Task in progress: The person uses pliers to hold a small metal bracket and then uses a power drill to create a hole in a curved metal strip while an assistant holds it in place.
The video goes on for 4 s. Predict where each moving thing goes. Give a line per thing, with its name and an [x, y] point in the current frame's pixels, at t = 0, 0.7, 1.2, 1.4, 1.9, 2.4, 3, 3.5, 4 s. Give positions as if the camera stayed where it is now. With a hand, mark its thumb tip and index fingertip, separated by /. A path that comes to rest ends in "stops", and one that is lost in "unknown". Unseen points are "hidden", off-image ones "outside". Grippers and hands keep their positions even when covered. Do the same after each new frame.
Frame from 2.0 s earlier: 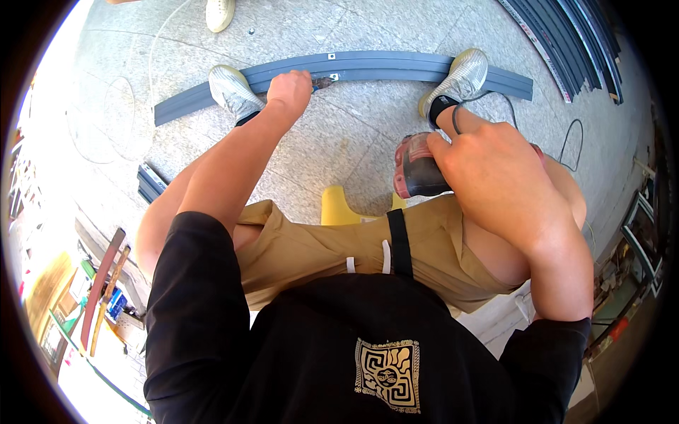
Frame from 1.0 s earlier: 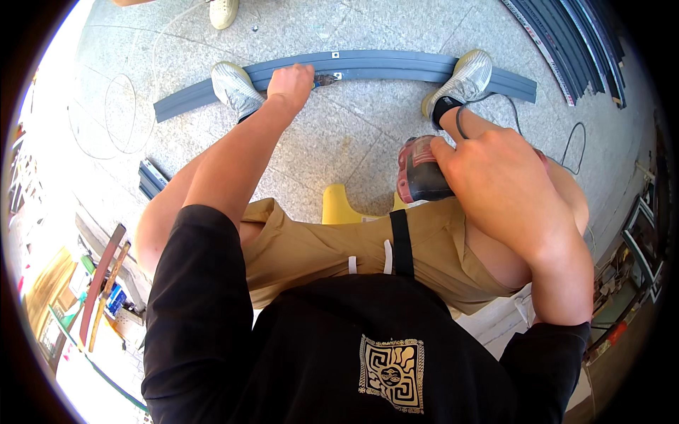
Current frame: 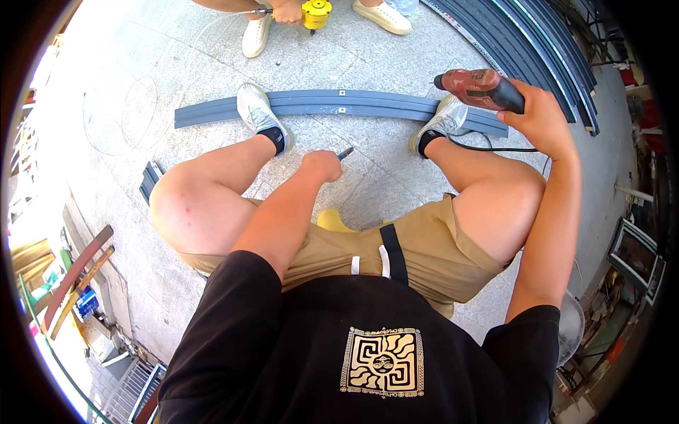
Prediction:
red corded power drill: [480, 89] [533, 265] [466, 276] [456, 270] [449, 264] hidden hidden hidden hidden
pliers with blue and yellow handles: [342, 156] [325, 164] [320, 164] [310, 167] [336, 181] [361, 180] [353, 169] stops
curved blue-gray metal strip: [343, 102] [343, 102] [343, 102] [343, 102] [343, 102] [343, 102] [342, 97] [342, 101] [339, 83]
left hand: [332, 166]/[329, 164] [315, 165]/[313, 163] [306, 170]/[304, 167] [301, 172]/[298, 169] [322, 191]/[320, 188] [349, 192]/[349, 182] [312, 106]/[313, 94] [310, 118]/[313, 95] [300, 100]/[303, 84]
right hand: [506, 115]/[505, 90] [524, 277]/[530, 275] [460, 282]/[458, 275] [451, 281]/[448, 273] [427, 267]/[422, 272] [524, 240]/[520, 232] [541, 188]/[539, 181] stops

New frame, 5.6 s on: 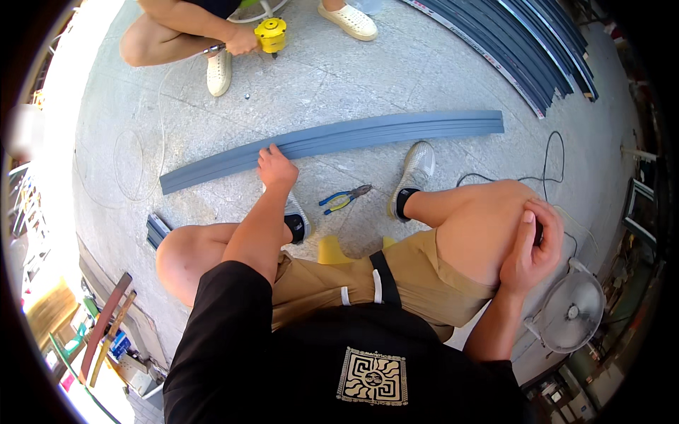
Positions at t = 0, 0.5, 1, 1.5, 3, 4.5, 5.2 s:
curved blue-gray metal strip: [331, 138] [315, 140] stops
small silver L-shaped metal bracket: hidden hidden hidden hidden hidden [216, 193] [214, 173]
left hand: [279, 166]/[265, 150] [276, 166]/[269, 151] [268, 185]/[268, 159] [262, 194]/[268, 166] [241, 177]/[242, 154] [232, 206]/[218, 179] [230, 185]/[215, 159]
right hand: [524, 198]/[523, 189] [483, 240]/[485, 240] [455, 225]/[470, 220] [461, 220]/[467, 219] [445, 241]/[457, 230] [342, 134]/[340, 132] [347, 204]/[351, 211]

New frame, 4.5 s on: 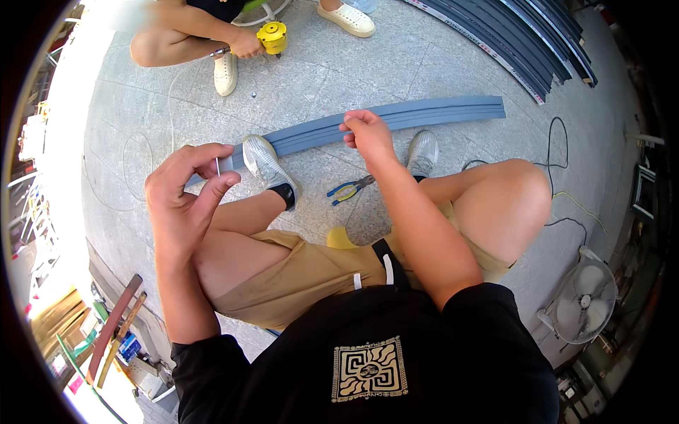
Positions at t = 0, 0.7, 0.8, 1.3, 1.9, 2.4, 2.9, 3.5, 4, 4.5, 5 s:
pliers with blue and yellow handles: [351, 189] [351, 189] [351, 189] [367, 184] [272, 184] [146, 249] [147, 238] [150, 251] [165, 237] [174, 220] [169, 233]
small silver L-shaped metal bracket: [225, 165] [223, 151] [221, 145] [202, 134] [210, 138] [224, 127] [223, 130] [217, 121] [214, 112] [221, 115] [232, 123]
left hand: [239, 178]/[227, 152] [238, 162]/[225, 138] [233, 156]/[221, 134] [210, 138]/[206, 112] [214, 141]/[209, 130] [219, 130]/[223, 126] [221, 129]/[222, 129] [210, 119]/[210, 120] [206, 112]/[210, 112] [210, 114]/[218, 116] [222, 124]/[228, 124]
right hand: [345, 121]/[343, 121] [355, 197]/[359, 204] [357, 193]/[363, 202] [373, 176]/[380, 176] [333, 160]/[329, 147] [308, 190]/[319, 178] [310, 181]/[320, 174] [299, 192]/[313, 185] [295, 186]/[299, 182] [307, 171]/[297, 159] [301, 177]/[296, 165]

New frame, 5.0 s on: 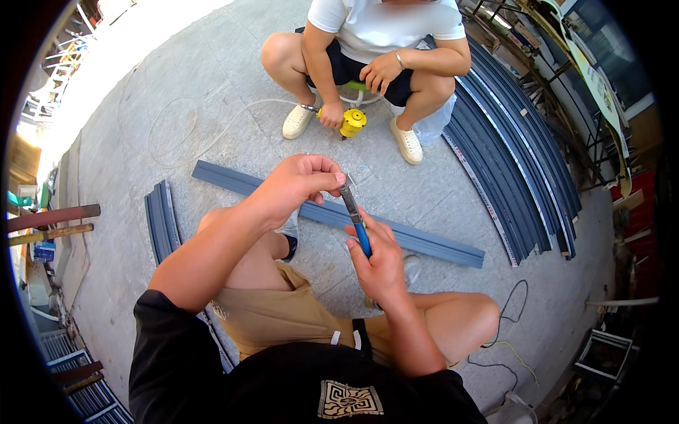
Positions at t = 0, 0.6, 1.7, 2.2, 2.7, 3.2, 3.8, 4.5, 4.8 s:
pliers with blue and yellow handles: [355, 219] [354, 223] [356, 209] [368, 220] [366, 234] [362, 229] [359, 232] [356, 221] [360, 222]
small silver L-shaped metal bracket: [346, 179] [347, 184] [360, 172] [398, 198] [397, 216] [392, 215] [388, 216] [383, 209] [388, 212]
left hand: [342, 175]/[340, 177] [345, 180]/[339, 181] [368, 219]/[369, 218] [370, 232]/[364, 232] [370, 254]/[361, 245] [361, 248]/[352, 233] [358, 248]/[359, 217] [356, 238]/[355, 212] [359, 240]/[359, 215]
right hand: [353, 240]/[353, 231] [345, 241]/[353, 237] [350, 244]/[353, 232] [401, 223]/[412, 199] [403, 220]/[395, 210] [398, 220]/[391, 207] [394, 220]/[386, 209] [386, 208]/[381, 201] [389, 212]/[386, 205]

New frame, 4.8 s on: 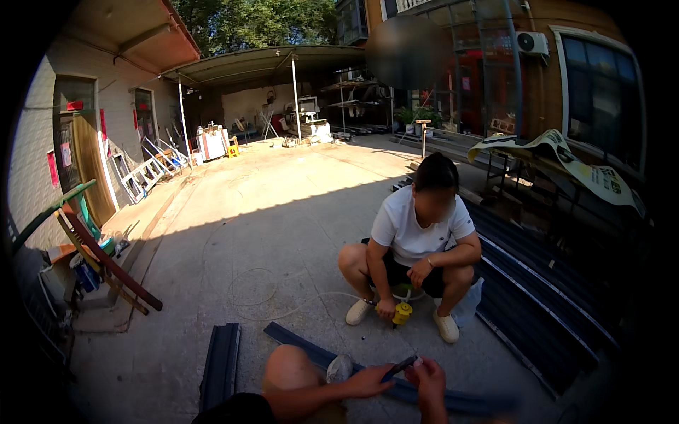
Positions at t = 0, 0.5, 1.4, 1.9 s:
pliers with blue and yellow handles: [397, 369] [407, 367] [405, 361] [397, 352]
small silver L-shaped metal bracket: [418, 361] [432, 363] [436, 358] [427, 353]
left hand: [395, 380]/[397, 365] [398, 378]/[403, 361] [393, 371]/[396, 356] [380, 357]/[382, 347]
right hand: [418, 360]/[417, 358] [421, 361]/[420, 355] [441, 356]/[433, 352] [448, 356]/[440, 351]

